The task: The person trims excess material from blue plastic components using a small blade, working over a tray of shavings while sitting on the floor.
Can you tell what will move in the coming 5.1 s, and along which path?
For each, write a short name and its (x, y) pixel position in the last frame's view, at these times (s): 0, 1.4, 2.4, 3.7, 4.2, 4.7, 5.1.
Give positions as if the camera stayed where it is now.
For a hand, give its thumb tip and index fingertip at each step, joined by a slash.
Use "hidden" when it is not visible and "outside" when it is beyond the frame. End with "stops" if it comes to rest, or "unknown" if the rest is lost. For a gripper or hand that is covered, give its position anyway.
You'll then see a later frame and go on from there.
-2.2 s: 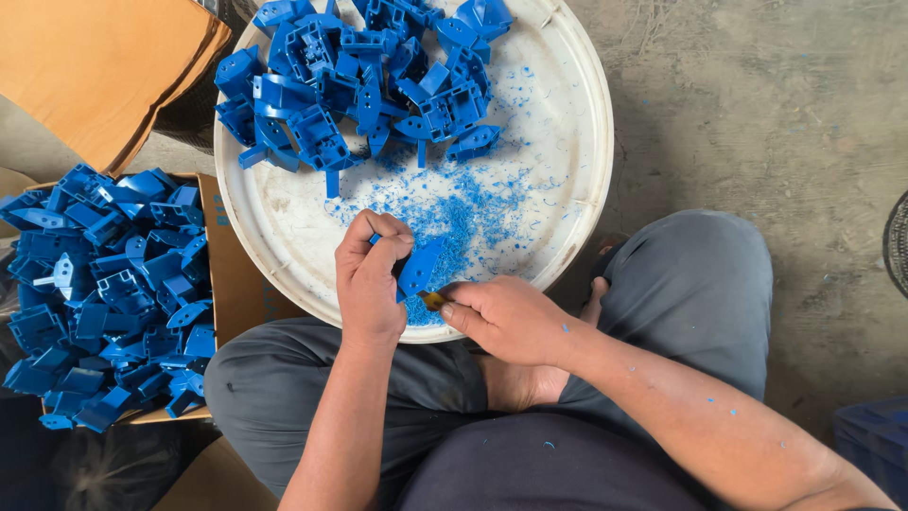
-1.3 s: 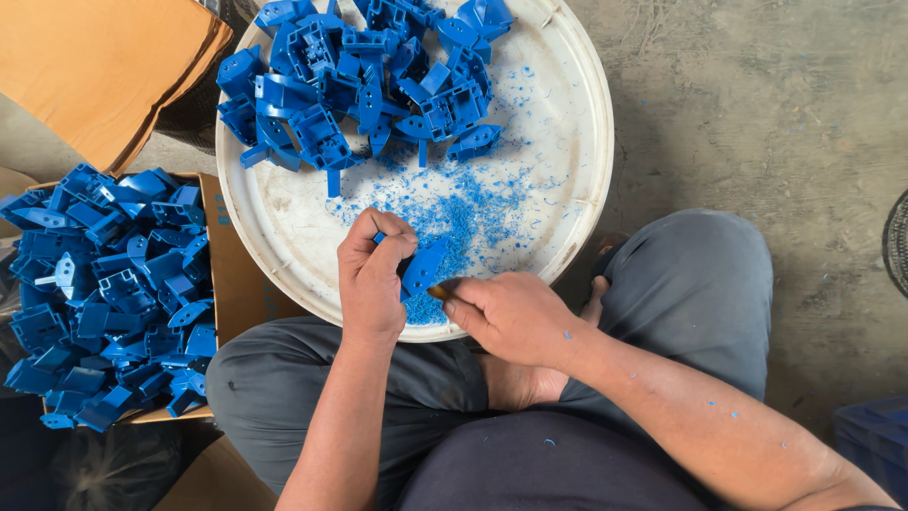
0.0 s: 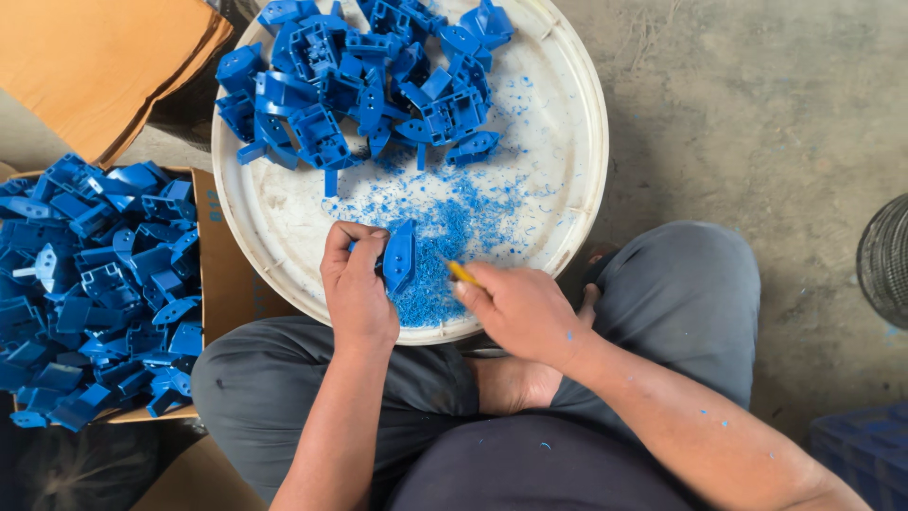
blue plastic housing component: (399, 257) (444, 315) (442, 311) (448, 302) (437, 295) (445, 304) (446, 305)
yellow utility knife: (463, 274) (475, 323) (469, 321) (471, 299) (478, 297) (481, 307) (479, 307)
left hand: (377, 235)/(372, 243) (462, 353)/(463, 304) (466, 346)/(461, 301) (486, 315)/(457, 280) (469, 321)/(449, 271) (474, 335)/(462, 287) (473, 337)/(463, 289)
right hand: (459, 292)/(464, 284) (483, 333)/(481, 317) (478, 333)/(479, 314) (493, 312)/(479, 289) (486, 305)/(490, 296) (487, 313)/(495, 305) (486, 314)/(492, 304)

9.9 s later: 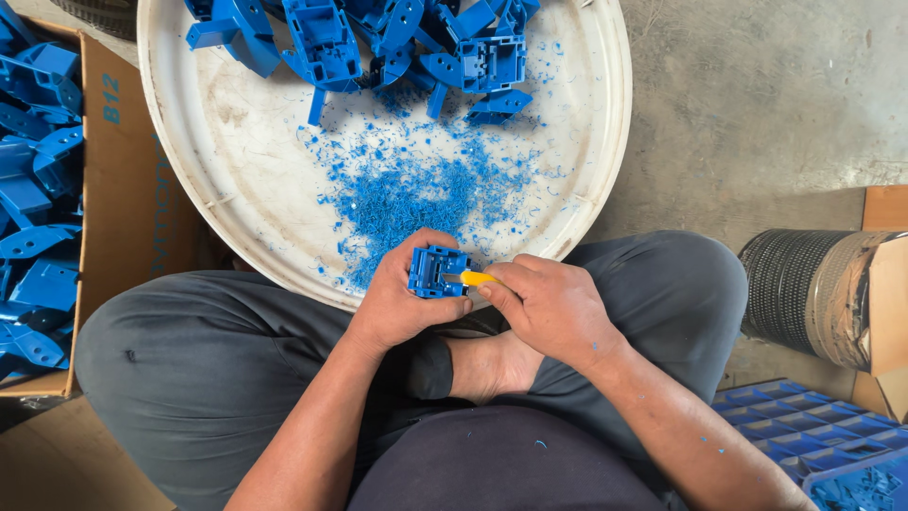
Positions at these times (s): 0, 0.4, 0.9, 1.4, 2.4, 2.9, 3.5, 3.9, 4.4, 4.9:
right hand: (484, 288)/(489, 274) (481, 287)/(487, 271) (492, 276)/(488, 269) (487, 281)/(495, 282) (482, 283)/(495, 286) (480, 283)/(494, 288) (481, 282)/(497, 286) (481, 282)/(497, 288) (477, 284)/(475, 252) (486, 267)/(493, 275)

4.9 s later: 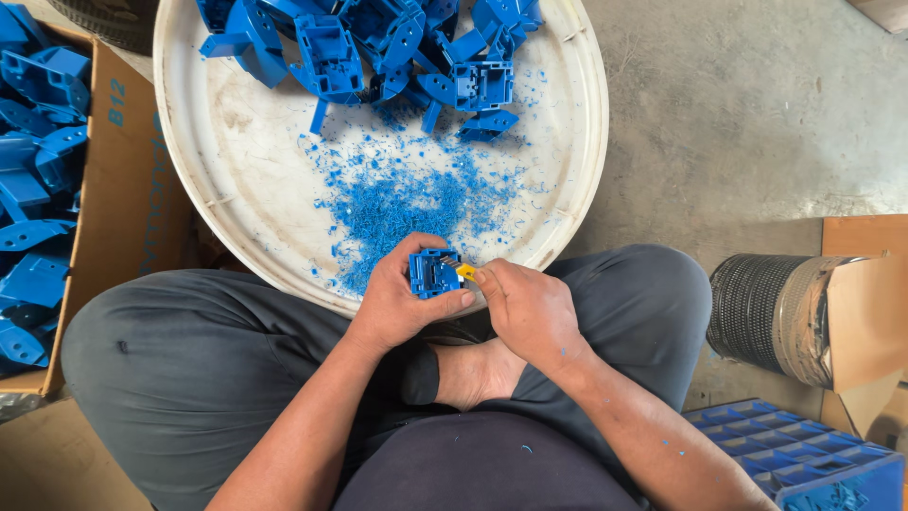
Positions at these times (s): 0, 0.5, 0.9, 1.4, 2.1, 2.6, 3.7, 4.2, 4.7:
right hand: (480, 274)/(486, 283) (476, 282)/(489, 288) (478, 289)/(480, 291) (477, 278)/(477, 268) (475, 276)/(479, 277) (473, 281)/(477, 272) (476, 283)/(475, 269) (473, 289)/(473, 271) (473, 292)/(472, 274)

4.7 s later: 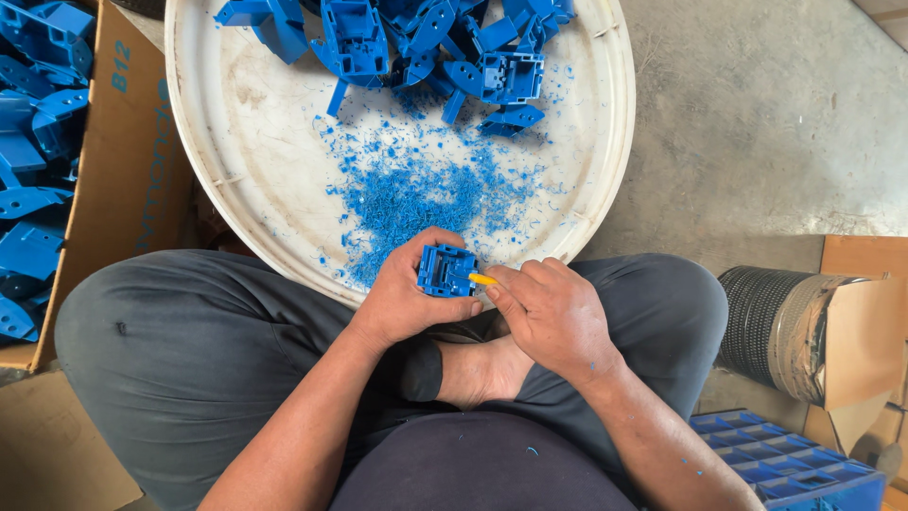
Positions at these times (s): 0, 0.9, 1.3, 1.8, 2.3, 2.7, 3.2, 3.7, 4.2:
yellow utility knife: (481, 278) (480, 284) (479, 296) stops
left hand: (479, 309)/(467, 257) (479, 311)/(467, 260) (471, 323)/(472, 275) (472, 321)/(468, 268) (469, 326)/(476, 277) (472, 326)/(475, 274) (474, 319)/(474, 266) (473, 317)/(473, 267) (473, 325)/(477, 272)
right hand: (489, 291)/(489, 272) (489, 293)/(492, 284) (490, 301)/(488, 301) (498, 304)/(496, 286) (495, 308)/(494, 290) (486, 306)/(492, 288) (484, 304)/(488, 284) (486, 304)/(489, 282) (491, 307)/(497, 287)

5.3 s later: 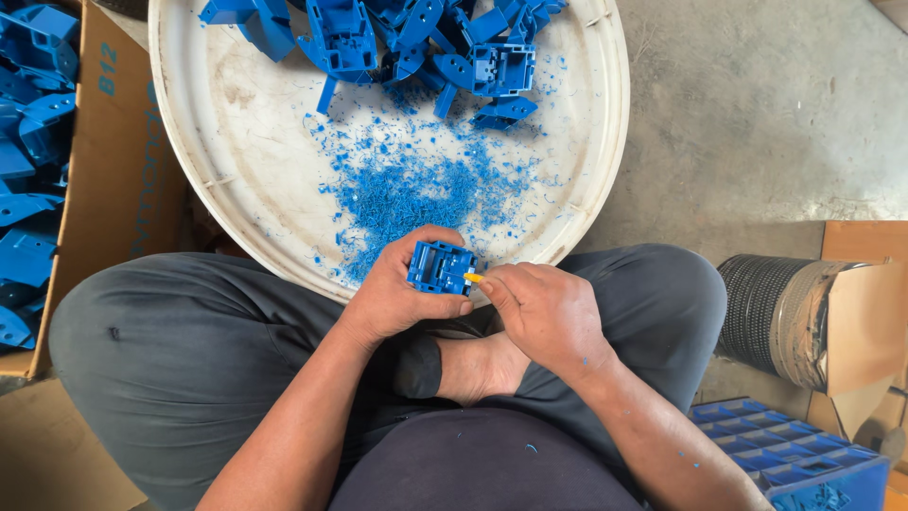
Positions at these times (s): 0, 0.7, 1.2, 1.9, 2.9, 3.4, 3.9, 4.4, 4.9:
blue plastic housing component: (441, 268) (444, 272) (446, 275) (402, 329) (456, 347) stops
yellow utility knife: (474, 278) (469, 287) (495, 258) (482, 222) (496, 353) (492, 352) (493, 356) (492, 355) (492, 344)
left hand: (469, 310)/(464, 252) (467, 316)/(468, 261) (466, 325)/(470, 254) (426, 342)/(398, 300) (479, 392)/(471, 318) stops
right hand: (482, 283)/(489, 280) (479, 291)/(493, 294) (510, 262)/(503, 261) (500, 224)/(488, 232) (509, 361)/(509, 340) (501, 366)/(512, 345) (506, 362)/(511, 349) (502, 367)/(514, 350) (503, 354)/(509, 343)

